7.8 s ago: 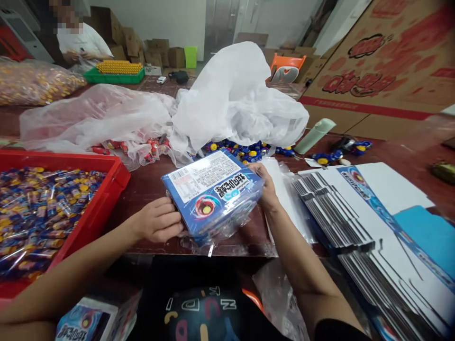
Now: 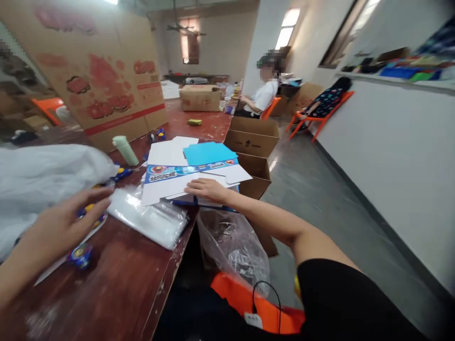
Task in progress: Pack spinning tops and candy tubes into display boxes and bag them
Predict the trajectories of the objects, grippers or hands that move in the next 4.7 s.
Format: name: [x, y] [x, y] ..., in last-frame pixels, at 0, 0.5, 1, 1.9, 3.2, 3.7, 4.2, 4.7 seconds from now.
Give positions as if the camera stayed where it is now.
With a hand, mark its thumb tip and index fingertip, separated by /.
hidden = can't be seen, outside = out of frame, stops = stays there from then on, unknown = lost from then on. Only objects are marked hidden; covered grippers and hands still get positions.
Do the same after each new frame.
stack of flat display box blanks: [191, 176] [188, 182] [183, 178] [170, 172] [169, 169] [168, 169] [161, 182] [174, 176]
small batch of flat box blanks: hidden hidden hidden hidden [162, 190] [161, 191] [145, 191] hidden
left hand: [115, 201]/[118, 191] [140, 200]/[136, 194] [151, 187]/[148, 182] [160, 185]/[156, 171] [158, 198]/[154, 192] [155, 196]/[151, 193] [146, 185]/[159, 187] unknown
right hand: [201, 195]/[189, 194] [195, 176]/[182, 174] [182, 191]/[182, 176] [194, 185]/[186, 174] [198, 185]/[190, 174] [194, 181]/[187, 172] [178, 191]/[186, 196] [152, 172]/[154, 161]

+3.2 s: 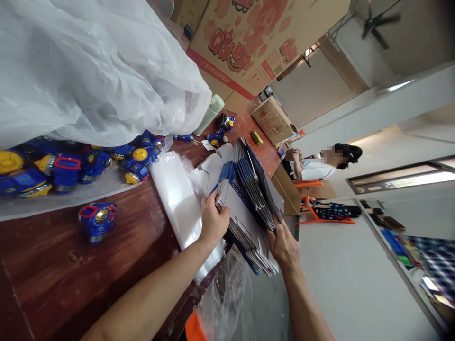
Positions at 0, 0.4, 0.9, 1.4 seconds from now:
stack of flat display box blanks: [257, 188] [258, 188] [246, 199] [256, 201]
small batch of flat box blanks: [235, 204] [232, 203] [217, 189] hidden
left hand: [223, 207]/[217, 191] [221, 202]/[212, 189] [237, 194]/[236, 199] unknown
right hand: [269, 230]/[273, 215] [272, 226]/[275, 212] [268, 237]/[266, 244] [234, 170]/[238, 156]

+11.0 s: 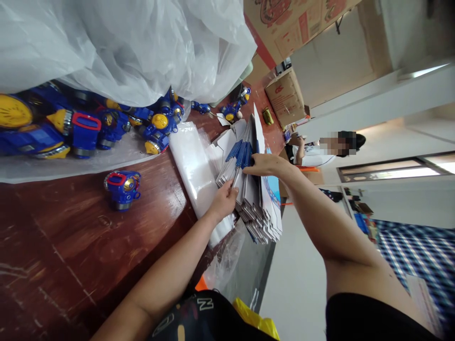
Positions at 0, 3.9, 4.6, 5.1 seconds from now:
stack of flat display box blanks: [264, 178] [267, 190] [268, 185] [270, 185]
small batch of flat box blanks: [240, 178] outside hidden hidden
left hand: [237, 187]/[237, 180] [267, 218]/[256, 193] [266, 206]/[261, 188] [267, 209]/[260, 189]
right hand: [243, 170]/[253, 164] [266, 174]/[261, 171] [275, 189]/[272, 168] [260, 196]/[259, 175]

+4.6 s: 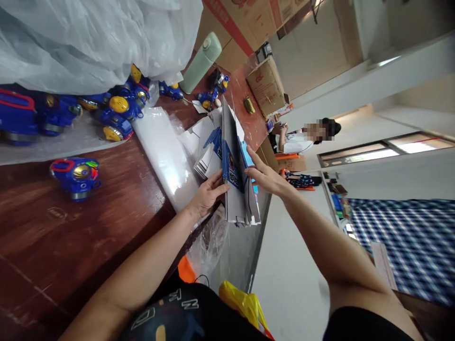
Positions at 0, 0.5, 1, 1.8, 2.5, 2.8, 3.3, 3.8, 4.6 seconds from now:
left hand: [232, 186]/[230, 170] [234, 189]/[230, 171] [241, 191]/[240, 177] [203, 171]/[211, 161] [203, 174]/[215, 164] [202, 174]/[215, 164] [203, 172]/[212, 164] [206, 169]/[210, 170] [210, 170]/[214, 172]
right hand: [244, 170]/[243, 151] [230, 177]/[231, 159] [227, 175]/[234, 169] [208, 155]/[223, 159] [215, 154]/[224, 161] [214, 154]/[223, 160] [213, 153]/[224, 159] [227, 158]/[231, 158] [214, 163]/[210, 155]

